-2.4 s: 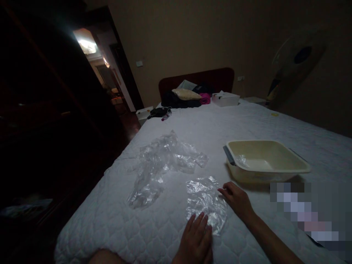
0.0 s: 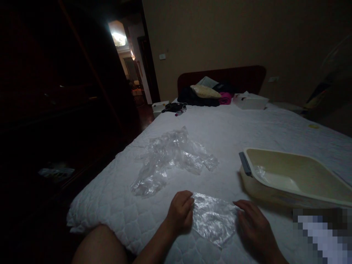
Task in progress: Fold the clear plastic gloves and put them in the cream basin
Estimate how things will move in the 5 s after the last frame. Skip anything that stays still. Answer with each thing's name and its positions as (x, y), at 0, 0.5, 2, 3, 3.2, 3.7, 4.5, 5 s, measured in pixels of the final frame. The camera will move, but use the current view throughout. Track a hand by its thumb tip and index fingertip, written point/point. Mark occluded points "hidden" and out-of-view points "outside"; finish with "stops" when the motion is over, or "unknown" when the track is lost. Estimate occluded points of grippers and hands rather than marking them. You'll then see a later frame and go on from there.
clear plastic glove: (215, 217) (208, 211) (205, 212) (213, 222) (215, 222) (203, 222) (210, 215) (207, 215)
left hand: (190, 207)/(196, 201) (188, 217)/(195, 207) (190, 207)/(188, 207) (184, 219)/(193, 218) (187, 236)/(196, 218) (188, 249)/(197, 229) (190, 248)/(195, 225) (191, 254)/(196, 234)
right hand: (238, 213)/(234, 206) (225, 204)/(221, 202) (222, 212)/(224, 215) (195, 245)/(197, 216) (195, 244)/(197, 215) (205, 247)/(201, 219) (229, 224)/(232, 206) (212, 234)/(204, 225)

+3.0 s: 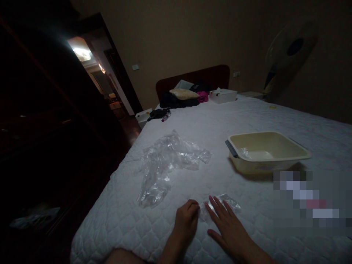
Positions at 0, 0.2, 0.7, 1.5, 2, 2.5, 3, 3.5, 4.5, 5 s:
clear plastic glove: (219, 206) (221, 205) (212, 209) (215, 201) (213, 201) (209, 213) (209, 211) (208, 209) (208, 201) (207, 199)
left hand: (195, 212)/(202, 209) (201, 226)/(205, 207) (205, 236)/(208, 217) (206, 236)/(205, 214) (208, 239)/(209, 221) (203, 217)/(207, 212) (202, 217)/(206, 210) (205, 219)/(205, 206) (206, 208)/(205, 212) (204, 202)/(205, 209)
right hand: (210, 231)/(205, 206) (209, 230)/(205, 205) (218, 229)/(209, 206) (232, 203)/(231, 187) (221, 216)/(213, 211) (223, 219)/(211, 212) (220, 216)/(212, 209) (219, 215)/(213, 208) (216, 206)/(215, 207) (215, 203)/(217, 205)

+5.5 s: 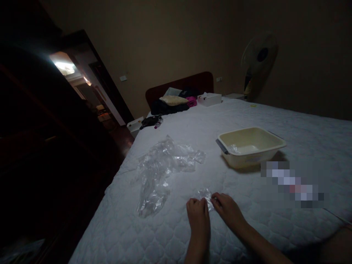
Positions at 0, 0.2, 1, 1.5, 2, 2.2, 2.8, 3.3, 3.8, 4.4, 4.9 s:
clear plastic glove: (207, 198) (208, 199) (206, 198) (208, 200) (207, 199) (215, 187) (238, 137) (233, 149) stops
clear plastic glove: hidden hidden hidden hidden hidden hidden hidden hidden hidden (184, 162) (194, 171)
left hand: (203, 202)/(206, 202) (204, 202)/(205, 201) (200, 206)/(203, 196) (205, 202)/(205, 202) (206, 202)/(204, 202) (197, 200)/(197, 198) (191, 201)/(192, 195) (189, 200)/(191, 197) (189, 201)/(191, 196) (190, 202)/(192, 195) (189, 200)/(186, 190)
right hand: (213, 200)/(212, 201) (213, 200)/(211, 201) (220, 206)/(214, 201) (213, 193)/(211, 185) (209, 190)/(210, 190) (216, 180)/(217, 181) (239, 131)/(241, 131) (234, 149)/(231, 145) (229, 143)/(226, 144) (191, 165)/(187, 162) (199, 162)/(198, 165)

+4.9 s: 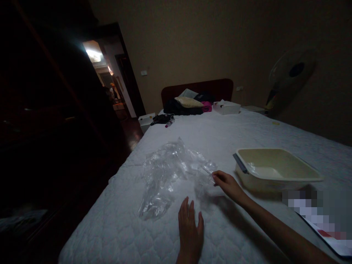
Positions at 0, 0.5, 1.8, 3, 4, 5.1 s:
clear plastic glove: (206, 183) (226, 227) (223, 222) (223, 239) (224, 225) (227, 225)
left hand: (196, 214)/(194, 202) (212, 217)/(215, 224) (198, 233)/(207, 217) (200, 221)/(212, 229) (195, 219)/(196, 207) (200, 224)/(200, 210)
right hand: (213, 175)/(210, 178) (217, 196)/(216, 198) (234, 204)/(232, 196) (237, 214)/(232, 212) (218, 180)/(217, 185) (240, 197)/(234, 189)

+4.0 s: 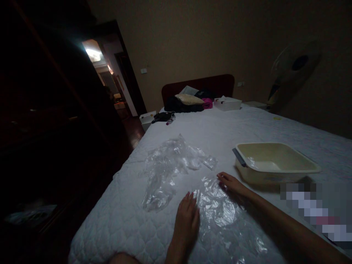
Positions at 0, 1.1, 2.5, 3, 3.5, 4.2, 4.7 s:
clear plastic glove: (223, 215) (226, 216) (224, 202) stops
left hand: (195, 210)/(196, 199) (201, 215)/(200, 202) (200, 219)/(204, 215) (201, 218)/(204, 215) (202, 218)/(204, 215) (200, 216)/(202, 205) (202, 217)/(205, 214)
right hand: (218, 174)/(217, 179) (238, 189)/(234, 183) (215, 225)/(211, 225) (220, 226)/(210, 219) (211, 243)/(206, 220) (213, 205)/(209, 198) (213, 202)/(213, 201)

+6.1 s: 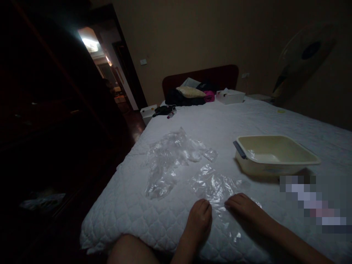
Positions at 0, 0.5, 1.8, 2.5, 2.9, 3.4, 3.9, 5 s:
clear plastic glove: (221, 197) (222, 196) (218, 191) (216, 191) (218, 192) (219, 192) (218, 194) (215, 190)
left hand: (208, 213)/(215, 207) (210, 212)/(215, 206) (213, 211)/(216, 206) (208, 212)/(214, 209) (214, 213)/(217, 210) (219, 215)/(221, 207) (222, 217)/(224, 214) (222, 220)/(225, 216)
right hand: (232, 209)/(225, 208) (232, 214)/(223, 211) (219, 196)/(220, 197) (217, 195)/(214, 194) (231, 201)/(225, 198) (243, 219)/(231, 211) (243, 222)/(232, 217) (227, 201)/(227, 203)

